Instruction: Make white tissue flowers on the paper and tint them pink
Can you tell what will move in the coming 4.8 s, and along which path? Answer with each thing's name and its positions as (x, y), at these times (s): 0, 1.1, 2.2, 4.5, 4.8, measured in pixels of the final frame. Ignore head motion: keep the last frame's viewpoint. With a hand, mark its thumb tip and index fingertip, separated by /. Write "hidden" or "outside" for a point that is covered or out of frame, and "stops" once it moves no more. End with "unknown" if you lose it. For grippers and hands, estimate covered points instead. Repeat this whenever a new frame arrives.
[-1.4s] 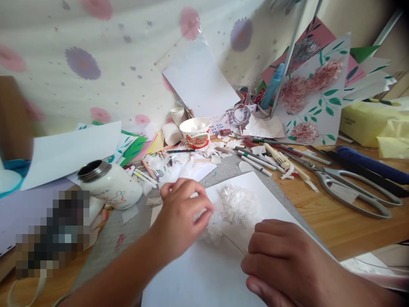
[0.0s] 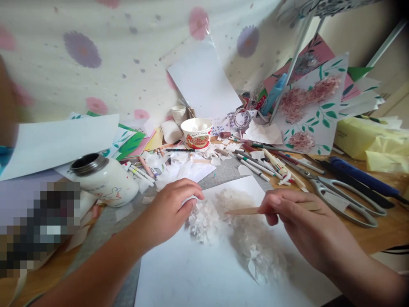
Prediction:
wooden craft stick: (254, 211) (258, 234) (251, 234) hidden (214, 239)
small white tissue piece: (194, 203) (201, 219) (197, 218) (190, 212) (196, 224)
left hand: (195, 198)/(204, 202) (204, 228)/(213, 213) (196, 229)/(210, 213) (187, 203)/(188, 210) (192, 216)/(196, 223)
right hand: (267, 197)/(263, 216) (255, 230)/(254, 242) (246, 227)/(246, 244) unknown

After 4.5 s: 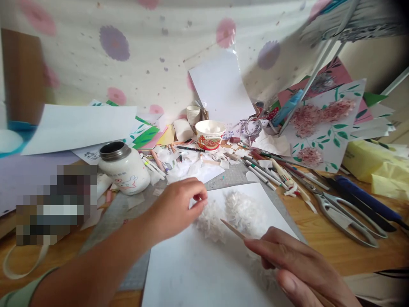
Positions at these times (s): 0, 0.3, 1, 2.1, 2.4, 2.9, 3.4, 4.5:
wooden craft stick: hidden (227, 234) (233, 235) (236, 233) (235, 235) (234, 229) (244, 233) (246, 229)
small white tissue piece: (202, 207) (208, 219) (216, 218) (218, 218) (217, 218) (216, 216) (218, 214) hidden
left hand: (200, 199)/(201, 205) (205, 212)/(209, 218) (209, 215)/(209, 223) (207, 215)/(208, 223) (207, 214)/(207, 223) (206, 213)/(205, 221) (204, 214)/(202, 229) (202, 204)/(210, 206)

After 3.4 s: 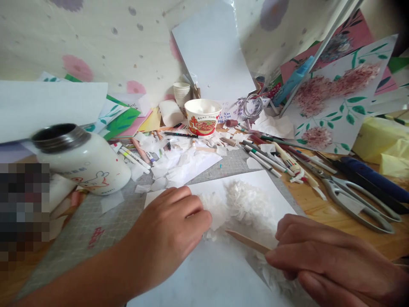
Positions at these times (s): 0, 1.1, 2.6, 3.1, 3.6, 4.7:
wooden craft stick: (257, 246) (257, 238) outside hidden hidden (275, 274)
small white tissue piece: hidden hidden hidden hidden (180, 167) (186, 259)
left hand: (199, 216)/(197, 235) (196, 202)/(206, 204) (175, 175)/(183, 173) (165, 173)/(172, 170) (179, 168)/(180, 161) (183, 237)/(200, 247)
right hand: (303, 281)/(275, 269) (238, 228)/(241, 259) (367, 224)/(339, 206) unknown

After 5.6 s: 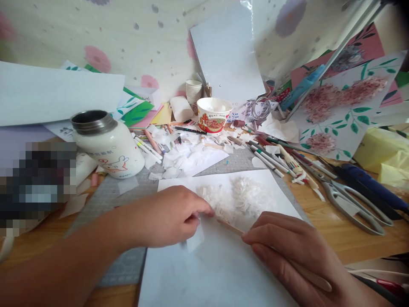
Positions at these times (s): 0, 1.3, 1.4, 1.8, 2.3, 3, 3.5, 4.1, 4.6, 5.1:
wooden craft stick: (275, 252) (291, 261) (294, 261) (272, 247) (284, 251) (281, 250) (243, 230) (240, 231) (275, 246) (237, 236)
small white tissue piece: (196, 238) (194, 236) (193, 237) (193, 248) (193, 245) (194, 239) (200, 236) (201, 233) (210, 231) (217, 213)
left hand: (196, 219)/(214, 224) (194, 217)/(207, 226) (194, 220)/(206, 231) (195, 228)/(218, 237) (194, 226)/(215, 229) (194, 221)/(212, 223) (197, 222)/(208, 228) (196, 222)/(207, 230) (206, 223)/(210, 230) (214, 212)/(220, 213)
right hand: (262, 247)/(245, 254) (269, 258)/(256, 262) (269, 257)/(255, 259) (258, 247)/(241, 249) (263, 242)/(252, 255) (266, 246)/(250, 254) (264, 244)/(250, 256) (262, 242)/(249, 256) (264, 241)/(252, 252) (266, 257)/(246, 266)

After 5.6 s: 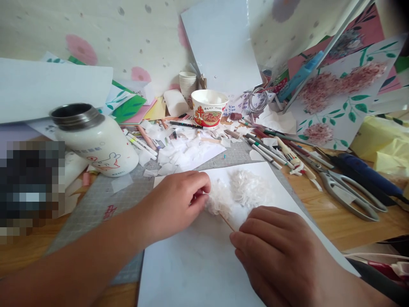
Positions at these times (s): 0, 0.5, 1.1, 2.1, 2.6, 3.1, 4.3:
wooden craft stick: (230, 226) (231, 226) (241, 267) hidden hidden hidden (399, 190)
white paper sheet with tissue flowers: (228, 234) (228, 234) (228, 234) (228, 234) (228, 234) (228, 234) (272, 207)
small white tissue piece: (208, 201) (205, 203) (206, 201) (201, 194) hidden hidden hidden
left hand: (202, 196)/(205, 199) (208, 213)/(206, 200) (209, 210)/(204, 199) (194, 200)/(203, 194) (177, 175)/(191, 180) (180, 177)/(188, 174) (172, 172)/(179, 177)
right hand: (248, 247)/(236, 262) (253, 248)/(242, 264) (251, 259)/(232, 255) unknown

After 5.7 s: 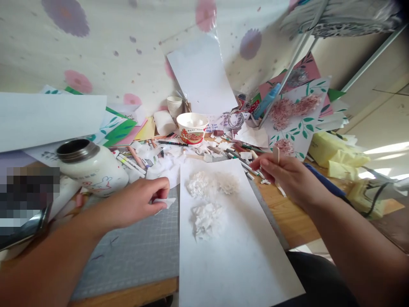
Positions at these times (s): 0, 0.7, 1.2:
wooden craft stick: (279, 157) (275, 228) (286, 213)
small white tissue piece: (166, 202) (171, 211) (170, 210)
left hand: (164, 204)/(159, 202) (174, 203)/(174, 203) (171, 200)/(167, 206)
right hand: (259, 159)/(250, 168) (258, 229)/(251, 233) (269, 211)/(260, 213)

